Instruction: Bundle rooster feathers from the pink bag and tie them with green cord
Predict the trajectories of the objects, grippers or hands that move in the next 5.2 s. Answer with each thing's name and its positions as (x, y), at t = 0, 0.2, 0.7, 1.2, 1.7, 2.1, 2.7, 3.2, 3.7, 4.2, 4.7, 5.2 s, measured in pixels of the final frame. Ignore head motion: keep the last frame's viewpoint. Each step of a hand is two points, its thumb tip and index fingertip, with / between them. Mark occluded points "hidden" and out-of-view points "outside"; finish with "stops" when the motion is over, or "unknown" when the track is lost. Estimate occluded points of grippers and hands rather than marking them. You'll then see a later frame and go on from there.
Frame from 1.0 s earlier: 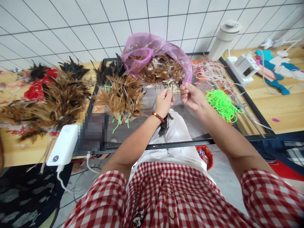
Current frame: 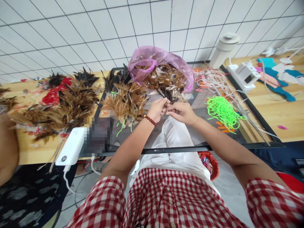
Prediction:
short green cord: (173, 101) (172, 104) (171, 111) (170, 107) (169, 104) (170, 105) (171, 106) (171, 110) (171, 109) (170, 109) (172, 108) (171, 111)
left hand: (169, 97)/(169, 103) (167, 100)/(169, 105) (168, 101)/(170, 106) (172, 106)/(169, 113) (169, 104)/(173, 109) (172, 104)/(170, 111) (172, 108)/(172, 105) (168, 108)/(171, 103) (169, 108)/(173, 107) (167, 107)/(172, 106) (168, 107)/(170, 109) (168, 109)/(169, 110)
right hand: (167, 113)/(167, 112) (171, 107)/(169, 103) (175, 110)/(173, 109) (175, 106)/(174, 107) (174, 105)/(172, 103) (174, 106)/(172, 106) (176, 110)/(173, 107) (175, 108)/(171, 105) (173, 108)/(169, 108) (173, 107)/(167, 106) (175, 106)/(173, 107) (173, 111)/(173, 112)

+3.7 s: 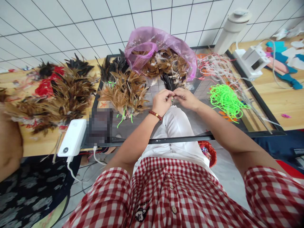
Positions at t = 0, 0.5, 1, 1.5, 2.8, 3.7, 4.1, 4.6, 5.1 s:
black feather bundle: (171, 84) (171, 83) (172, 84) (173, 85) (175, 66) (181, 66) (168, 64) (155, 71) (160, 73)
short green cord: (172, 99) (170, 99) (173, 98) (172, 101) (174, 92) (175, 94) (174, 90) (174, 93) (175, 94)
left hand: (170, 98)/(174, 97) (168, 97)/(173, 96) (169, 97)/(171, 99) (169, 99)/(170, 101) (177, 93)/(176, 95) (178, 94)/(178, 96) (176, 90)/(174, 94) stops
right hand: (174, 98)/(170, 98) (174, 97)/(168, 96) (176, 96)/(174, 97) (175, 101)/(174, 102) (176, 86)/(177, 92) (177, 90)/(176, 94) (174, 90)/(176, 89) (176, 89)/(178, 91) (179, 85)/(181, 89)

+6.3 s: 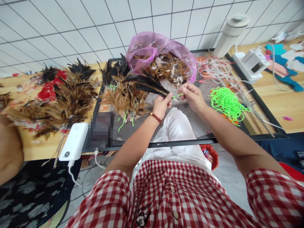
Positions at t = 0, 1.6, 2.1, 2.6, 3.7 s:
black feather bundle: (150, 84) (142, 84) (173, 83) (174, 93) (143, 86)
left hand: (176, 90)/(171, 99) (172, 85)/(169, 95) (178, 101)/(170, 103) (175, 99)/(171, 100) (173, 89)/(171, 94)
right hand: (181, 90)/(180, 92) (177, 99)/(169, 93) (176, 96)/(176, 99) (176, 97)/(177, 98) (174, 97)/(173, 102)

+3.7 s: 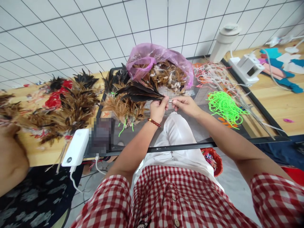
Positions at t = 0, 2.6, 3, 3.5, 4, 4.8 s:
black feather bundle: (142, 92) (169, 118) (166, 133) (168, 119) (159, 121) (165, 123)
short green cord: (171, 101) (177, 98) (177, 99) (177, 101) (177, 102) (175, 100)
left hand: (170, 94)/(169, 99) (171, 114)/(178, 107) (130, 131)/(138, 124) (179, 100)/(177, 107) (165, 97)/(165, 101) (171, 97)/(170, 103)
right hand: (171, 102)/(171, 106) (180, 93)/(179, 96) (173, 108)/(172, 110) (177, 101)/(177, 103) (180, 98)/(178, 99) (175, 99)/(175, 101)

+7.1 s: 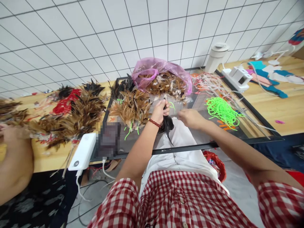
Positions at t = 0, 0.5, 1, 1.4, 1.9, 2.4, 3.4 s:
black feather bundle: (166, 122) (164, 121) (167, 123) (168, 124) (170, 126) (171, 126) (172, 128)
short green cord: (172, 105) (172, 106) (175, 107) (180, 111) (177, 103) (179, 105) (182, 108)
left hand: (167, 97)/(166, 104) (164, 96)/(163, 102) (171, 97)/(169, 104) (175, 101)/(173, 107) (178, 103)/(177, 109) unknown
right hand: (180, 119)/(179, 120) (193, 123)/(191, 120) unknown

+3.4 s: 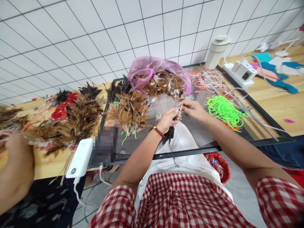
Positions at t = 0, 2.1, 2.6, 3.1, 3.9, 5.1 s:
black feather bundle: (170, 132) (167, 129) (166, 131) (167, 130) (163, 104) (170, 103)
short green cord: (180, 110) (172, 107) (169, 106) (168, 106) (198, 103) (173, 115)
left hand: (181, 107)/(178, 116) (174, 104)/(175, 111) (167, 103)/(170, 110) (165, 102)/(171, 106) (195, 104)/(195, 109) (173, 113)/(171, 114)
right hand: (177, 109)/(176, 109) (180, 104)/(175, 101) (175, 109)/(177, 110) (173, 110)/(175, 116) (196, 94)/(197, 100) (173, 112)/(176, 116)

